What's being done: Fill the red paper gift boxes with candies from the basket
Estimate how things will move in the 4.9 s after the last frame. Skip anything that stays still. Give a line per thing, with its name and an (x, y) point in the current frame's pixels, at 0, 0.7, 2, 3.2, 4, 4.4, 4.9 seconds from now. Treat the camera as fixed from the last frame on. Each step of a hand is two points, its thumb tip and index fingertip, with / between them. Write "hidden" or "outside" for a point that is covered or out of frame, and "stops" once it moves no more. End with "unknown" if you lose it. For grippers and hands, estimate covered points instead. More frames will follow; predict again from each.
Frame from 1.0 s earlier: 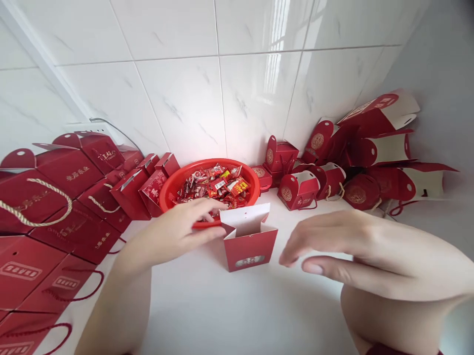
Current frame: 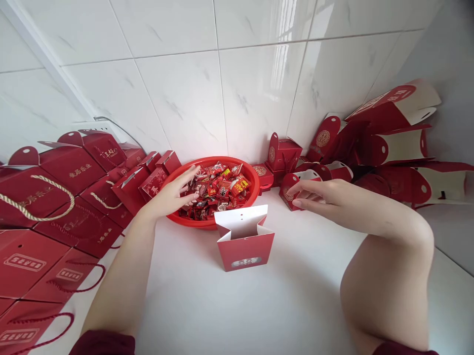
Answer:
left hand: (199, 192)/(200, 173) (197, 218)/(203, 204) (219, 184)/(218, 184) (202, 214)/(209, 205) (216, 183)/(211, 181) (220, 188)/(219, 188) (216, 183)/(213, 181)
right hand: (296, 200)/(291, 201) (284, 202)/(283, 204) (233, 180)/(230, 187) (223, 183)/(221, 181) (219, 193)/(217, 191) (218, 198)/(217, 199) (221, 191)/(223, 190)

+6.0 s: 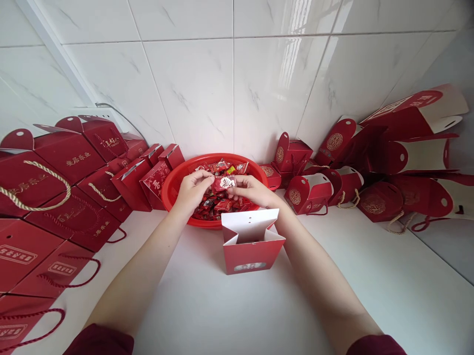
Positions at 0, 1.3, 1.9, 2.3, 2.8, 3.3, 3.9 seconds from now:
red tapered gift box with fold-over flap: (251, 247) (253, 251) (251, 249) (251, 250) (250, 252) (250, 252) (235, 296)
red and white wrapped candy: (225, 182) (264, 211) hidden hidden hidden hidden hidden
left hand: (215, 179)/(215, 181) (239, 250)/(239, 229) (238, 240)/(235, 231) (236, 235)/(216, 235) (240, 243)/(238, 245) (243, 237)/(229, 245) (198, 203)/(203, 199)
right hand: (227, 192)/(226, 190) (259, 218)/(253, 216) (275, 242)/(263, 202) (275, 234)/(264, 232) (282, 253)/(252, 245) (277, 242)/(254, 248) (273, 277)/(239, 303)

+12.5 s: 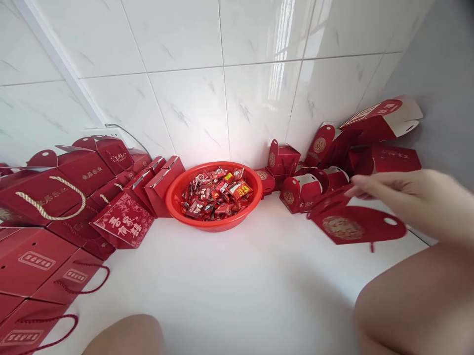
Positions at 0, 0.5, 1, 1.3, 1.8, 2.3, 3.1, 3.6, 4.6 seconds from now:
red gift box with gold emblem and red cord: hidden (259, 239) (268, 249) (275, 252) (267, 258) (268, 258) (246, 266) (245, 255) (254, 242)

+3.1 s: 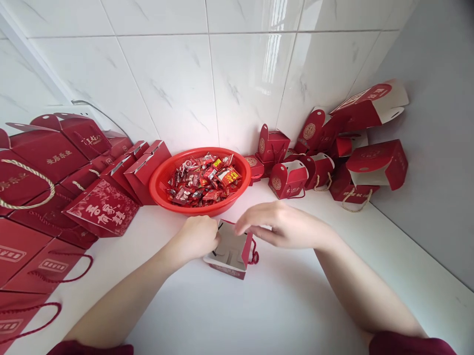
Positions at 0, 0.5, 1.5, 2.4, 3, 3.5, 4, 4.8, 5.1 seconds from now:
red gift box with gold emblem and red cord: (230, 250) (230, 240) (240, 228) (246, 232) (247, 235) (248, 234) (244, 230) stops
left hand: (215, 233)/(212, 241) (216, 225)/(209, 233) (249, 247)/(235, 245) (257, 249)/(246, 250) (249, 255)/(241, 210) (251, 249)/(248, 213) (248, 243)/(243, 230) (190, 178)/(184, 180) (188, 200)/(191, 192)
right hand: (254, 227)/(238, 238) (259, 235)/(246, 245) (264, 222)/(255, 230) (243, 212)/(240, 216) (241, 210)/(242, 221) (245, 211)/(239, 211) (238, 221)/(251, 232) (262, 205)/(281, 217) (277, 188)/(298, 202)

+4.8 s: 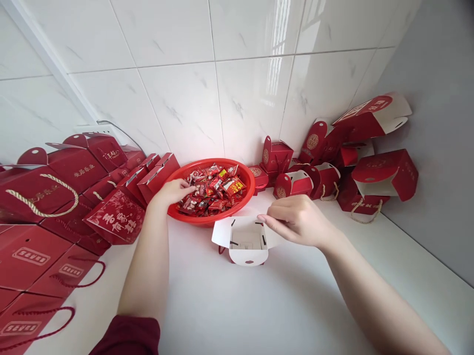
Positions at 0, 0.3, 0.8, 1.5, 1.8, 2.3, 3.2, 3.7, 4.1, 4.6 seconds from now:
red and white wrapped candy: hidden hidden (199, 195) (252, 207) (242, 196) (242, 199) (246, 205) (245, 240) (249, 245) (248, 245)
left hand: (197, 187)/(191, 189) (195, 208)/(198, 200) (206, 197)/(199, 200) (242, 202)/(249, 204) (233, 191)/(245, 181) (240, 191)/(239, 199) (243, 208)/(242, 208) (216, 198)/(215, 198) (199, 198)/(193, 197) (181, 181)/(183, 173)
right hand: (264, 215)/(283, 227) (279, 198)/(299, 212) (273, 202)/(293, 213) (251, 197)/(242, 204) (251, 205)/(246, 197) (246, 211)/(249, 203) (247, 207)/(246, 194) (249, 230)/(247, 238) (256, 238)/(267, 251) (253, 238)/(260, 250)

